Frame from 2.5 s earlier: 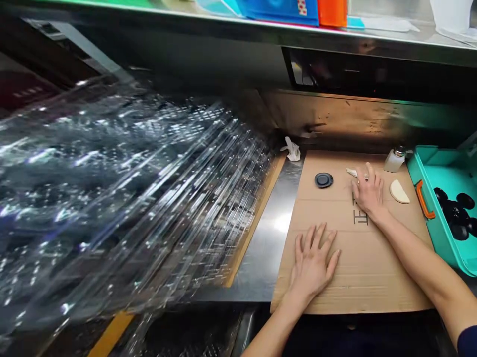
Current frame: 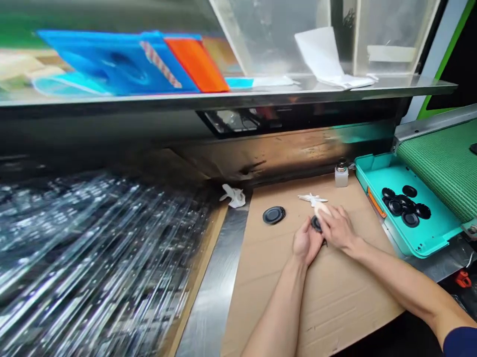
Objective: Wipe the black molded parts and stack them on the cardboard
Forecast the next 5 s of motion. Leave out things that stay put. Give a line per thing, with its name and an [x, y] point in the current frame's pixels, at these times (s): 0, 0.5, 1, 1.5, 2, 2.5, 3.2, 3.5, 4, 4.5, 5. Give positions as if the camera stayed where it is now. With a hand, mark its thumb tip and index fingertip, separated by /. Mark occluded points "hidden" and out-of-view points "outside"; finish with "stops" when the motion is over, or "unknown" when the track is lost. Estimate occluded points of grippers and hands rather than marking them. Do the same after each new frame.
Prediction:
black oval molded part: [317, 224] [316, 231] [317, 231] [318, 232] [314, 226] [308, 227] [301, 226] [309, 231] [320, 236] stops
cream half-round sponge: [322, 209] [320, 220] [323, 225] [323, 222] [342, 208] [337, 216] [340, 223] hidden hidden hidden hidden
small white trimming knife: [312, 199] [312, 199] [312, 199] [312, 199] [312, 199] [312, 199] [328, 194] [332, 215] [330, 222] [324, 222] [326, 224]
left hand: [312, 216]/[323, 210] [314, 215]/[324, 211] [315, 215]/[324, 210] [315, 217]/[325, 212] [307, 221]/[312, 214] [303, 220]/[311, 219] [288, 220]/[311, 217] [295, 221]/[320, 224] [309, 217]/[327, 234] stops
right hand: [322, 230]/[316, 221] [323, 229]/[316, 222] [326, 231]/[322, 213] [330, 227]/[323, 211] [341, 215]/[340, 201] [340, 217]/[339, 212] [319, 199]/[319, 196] [322, 220]/[323, 222] [323, 226]/[323, 227] stops

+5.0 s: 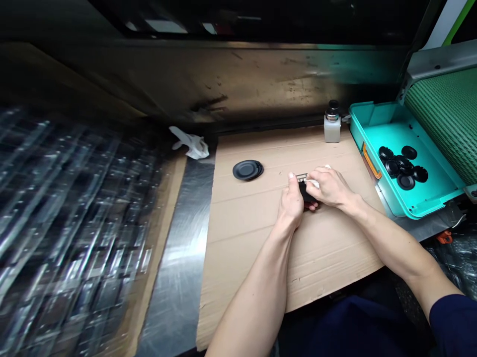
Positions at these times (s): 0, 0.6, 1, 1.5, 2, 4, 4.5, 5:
black oval molded part: [306, 192] [291, 187] [288, 183] [283, 178] [283, 177] outside [347, 337] [321, 312]
cream half-round sponge: hidden [326, 177] [323, 176] [324, 174] [323, 173] [338, 181] stops
small white trimming knife: [313, 182] [338, 160] stops
orange air blow gun: [444, 237] [444, 237] [444, 237] [444, 237] [444, 237] hidden hidden [375, 339]
left hand: [290, 170]/[313, 190] [276, 174]/[304, 177] [269, 168]/[299, 174] [302, 178]/[256, 156] [303, 177]/[257, 157] outside unknown
right hand: [307, 181]/[304, 182] [325, 164]/[326, 157] [322, 183]/[324, 173] [324, 179]/[325, 169] [322, 179]/[324, 169] unknown

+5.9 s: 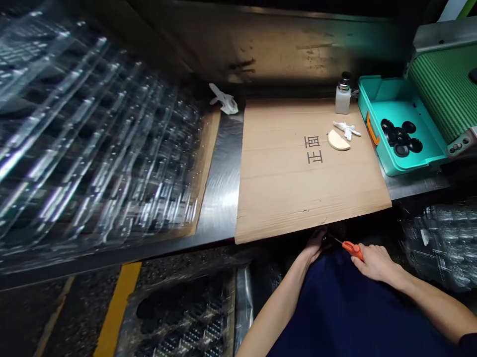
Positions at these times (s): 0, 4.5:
orange air blow gun: [353, 249] [471, 192]
left hand: [327, 230]/[328, 227] [443, 80]/[425, 74]
right hand: [355, 257]/[360, 257] [333, 149]/[332, 146]

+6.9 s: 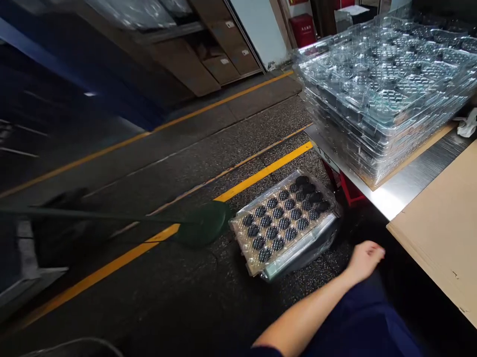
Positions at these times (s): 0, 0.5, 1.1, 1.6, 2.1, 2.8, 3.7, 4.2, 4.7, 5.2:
left hand: [381, 244]/[375, 246] [319, 227]/[321, 227] [354, 242]/[353, 251] outside outside outside outside outside unknown

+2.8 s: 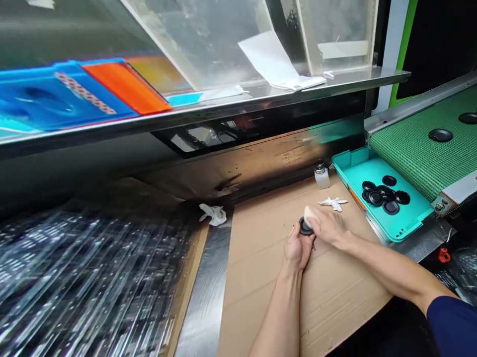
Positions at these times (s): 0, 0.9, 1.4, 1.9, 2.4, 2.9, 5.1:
black oval molded part: [306, 226] [290, 231] [306, 237] [296, 236] [286, 234] [290, 230] hidden
cream half-round sponge: [309, 215] [318, 248] stops
small white trimming knife: [333, 203] [316, 216] [304, 224] [312, 228] [326, 214] [325, 213] hidden
left hand: [298, 220]/[308, 214] [267, 226]/[296, 222] [285, 220]/[308, 233] unknown
right hand: [308, 220]/[307, 209] [314, 209]/[314, 208] [304, 226]/[304, 230] [307, 226]/[308, 230] [320, 215]/[320, 215] [320, 214]/[320, 213] [333, 214]/[329, 213]

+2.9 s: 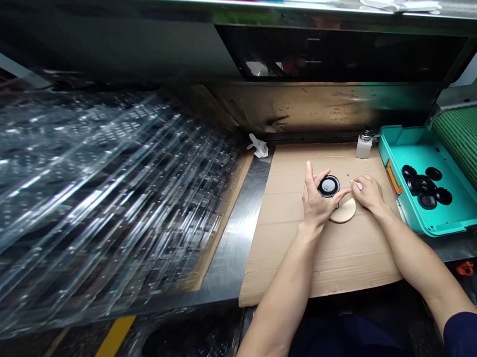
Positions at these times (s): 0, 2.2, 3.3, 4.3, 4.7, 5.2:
black oval molded part: [329, 185] hidden [294, 223] stops
black oval molded part: hidden [431, 167] [321, 187] [328, 192] [321, 190] [330, 194]
cream half-round sponge: [344, 211] [344, 211] [343, 183] [338, 187] [350, 198] hidden
small white trimming knife: [358, 184] hidden hidden [369, 193] [359, 186] [349, 187]
left hand: [349, 191]/[308, 160] [447, 173]/[431, 162] [311, 175]/[328, 180] [312, 176]/[328, 184] [308, 178]/[322, 180] [321, 177]/[334, 186]
right hand: [355, 184]/[353, 183] [369, 187]/[363, 186] [341, 185]/[340, 179] [341, 190]/[343, 187] [359, 186]/[360, 185] [347, 187]/[344, 186]

